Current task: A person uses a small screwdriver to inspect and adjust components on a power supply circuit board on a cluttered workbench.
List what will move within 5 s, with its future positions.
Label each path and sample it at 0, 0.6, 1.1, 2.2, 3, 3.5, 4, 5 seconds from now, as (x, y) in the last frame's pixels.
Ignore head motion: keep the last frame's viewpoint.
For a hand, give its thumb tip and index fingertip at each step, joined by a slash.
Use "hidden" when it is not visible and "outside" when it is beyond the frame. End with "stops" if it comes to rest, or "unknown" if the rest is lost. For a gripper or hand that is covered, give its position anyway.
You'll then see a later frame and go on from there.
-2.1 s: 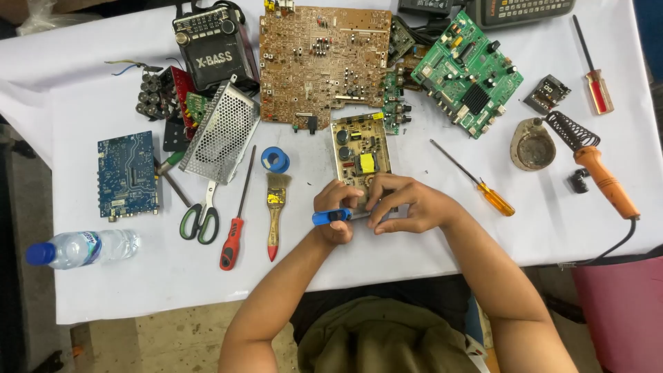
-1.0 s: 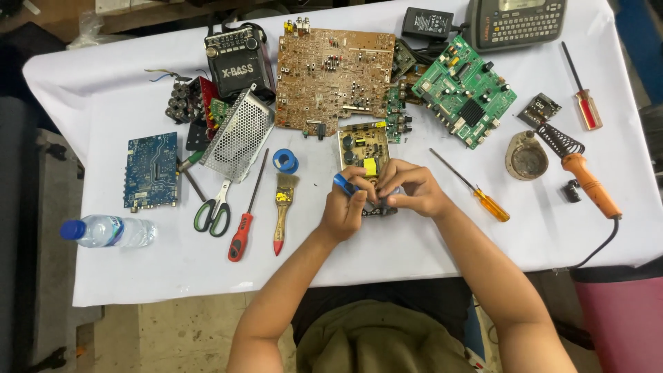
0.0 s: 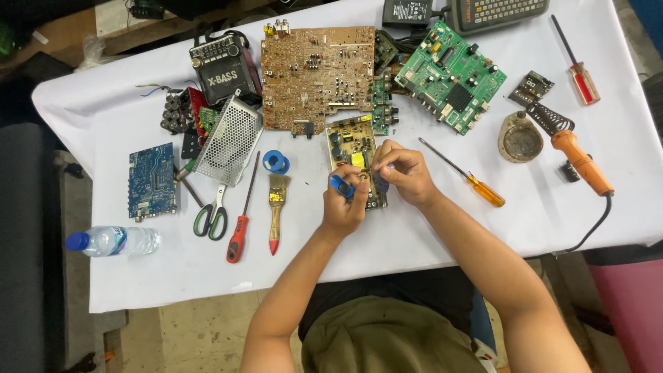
bright blue screwdriver with black cap: (342, 186) (347, 186) (348, 187) (310, 174) (306, 182) stops
gray-blue handled screwdriver: (380, 180) (375, 182) (376, 181) (357, 188) (346, 186) stops
left hand: (365, 182)/(359, 173) (369, 182)/(362, 173) (369, 183)/(363, 174) (332, 170)/(330, 158) (327, 176)/(325, 166) stops
right hand: (380, 169)/(375, 170) (377, 170)/(373, 172) (380, 170)/(375, 171) (352, 194)/(349, 185) (353, 192)/(339, 198) (351, 195)/(338, 192) (345, 205)/(344, 189) (350, 190)/(333, 192)

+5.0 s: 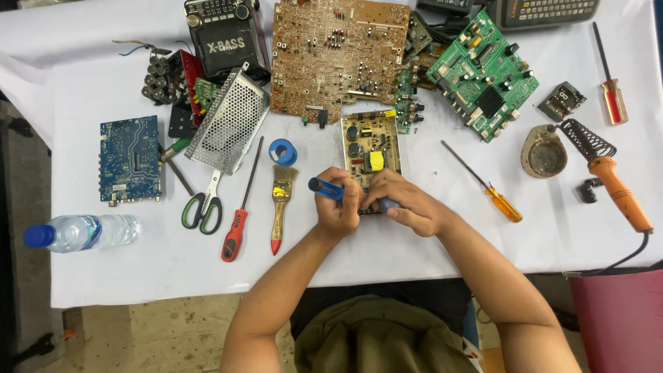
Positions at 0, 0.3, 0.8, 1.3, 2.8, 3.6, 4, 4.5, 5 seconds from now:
right hand: (388, 210)/(364, 207) (366, 223)/(365, 214) (365, 220)/(373, 209) (367, 232)/(368, 211) (385, 215)/(363, 214) (374, 219)/(364, 209) (376, 218)/(366, 209) (371, 228)/(374, 214) (385, 228)/(368, 208)

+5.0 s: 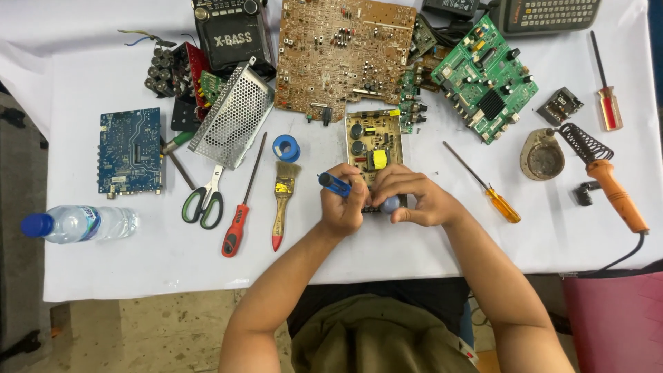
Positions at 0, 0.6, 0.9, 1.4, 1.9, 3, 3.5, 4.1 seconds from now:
bright blue screwdriver with black cap: (335, 184) (343, 198) (344, 197) (346, 201) (348, 194) (378, 194) (361, 184) (370, 186)
gray-blue handled screwdriver: (391, 204) (394, 196) (396, 195) (398, 193) (403, 191) (416, 184) stops
left hand: (359, 182)/(360, 172) (367, 193)/(365, 178) (367, 195)/(368, 179) (368, 196)/(372, 181) (322, 194)/(369, 211) (393, 203)/(416, 185) (371, 188)/(386, 168) (399, 185)/(399, 178)
right hand: (389, 223)/(372, 203) (393, 207)/(378, 194) (398, 203)/(383, 191) (401, 202)/(383, 191) (404, 196)/(386, 187) (418, 187)/(398, 178) (426, 180)/(402, 172) (424, 180)/(401, 173)

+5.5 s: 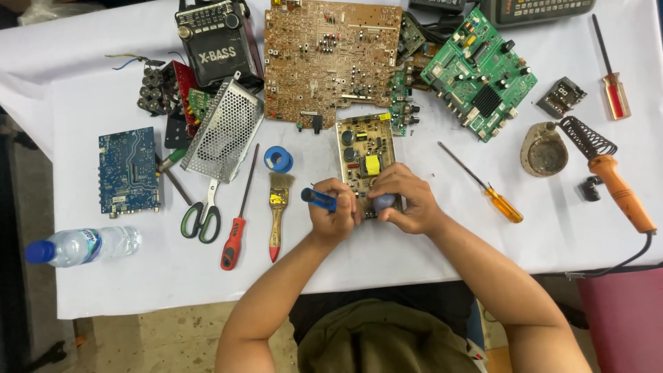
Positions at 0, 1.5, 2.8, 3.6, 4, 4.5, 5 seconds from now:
bright blue screwdriver with black cap: (319, 199) (323, 187) stops
gray-blue handled screwdriver: (383, 202) (378, 209) (377, 210) (379, 218) (374, 220) stops
right hand: (379, 221)/(369, 196) (367, 220)/(363, 199) (368, 221)/(364, 204) (371, 228)/(362, 225) (370, 234)/(362, 222) (377, 224)/(357, 217) (373, 219)/(358, 213)

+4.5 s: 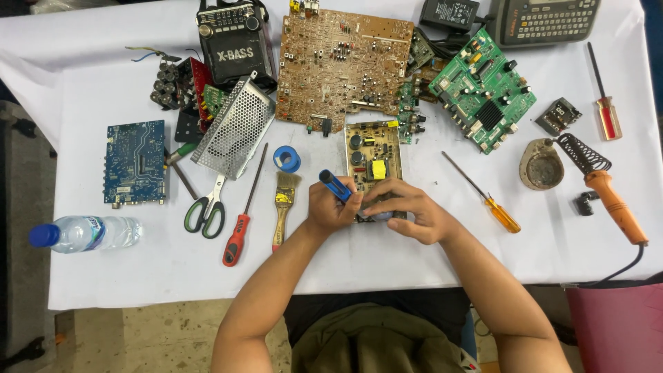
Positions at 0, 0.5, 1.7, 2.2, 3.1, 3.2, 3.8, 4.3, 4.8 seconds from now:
right hand: (386, 221)/(366, 214) (382, 217)/(367, 210) (368, 225)/(367, 215) (366, 232)/(374, 224) (368, 222)/(367, 218) (383, 222)/(361, 216) (372, 228)/(365, 215) (370, 230)/(374, 208) (375, 220)/(367, 208)

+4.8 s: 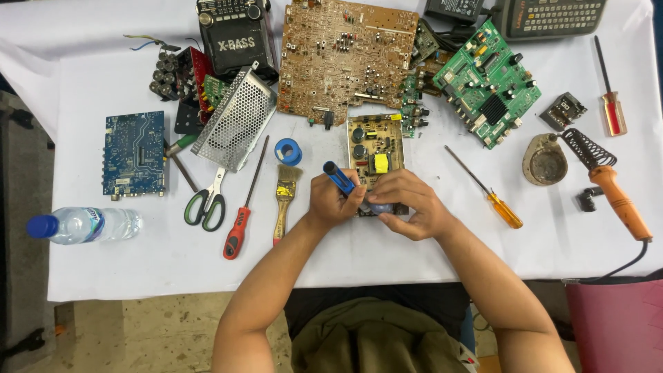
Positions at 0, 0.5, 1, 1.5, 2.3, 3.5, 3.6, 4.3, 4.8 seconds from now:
bright blue screwdriver with black cap: (339, 177) (339, 177) (338, 177) (338, 177) (340, 178) (337, 185) (338, 186) (346, 180) (358, 179)
gray-blue handled screwdriver: (381, 207) (383, 206) (382, 209) (382, 212) (385, 210) (391, 200) (391, 200) (396, 191) (402, 195)
left hand: (365, 186)/(357, 187) (367, 187)/(358, 186) (364, 186)/(356, 188) (364, 186)/(358, 187) (365, 186)/(358, 186) (365, 190)/(356, 191) (366, 190)/(358, 191) (374, 200)/(368, 175) (365, 190)/(361, 163)
right hand: (377, 214)/(370, 202) (380, 214)/(371, 200) (388, 215)/(365, 205) (378, 228)/(369, 211) (384, 213)/(368, 208) (392, 206)/(381, 193) (393, 205)/(380, 192) (400, 193)/(386, 181) (405, 194)/(392, 181)

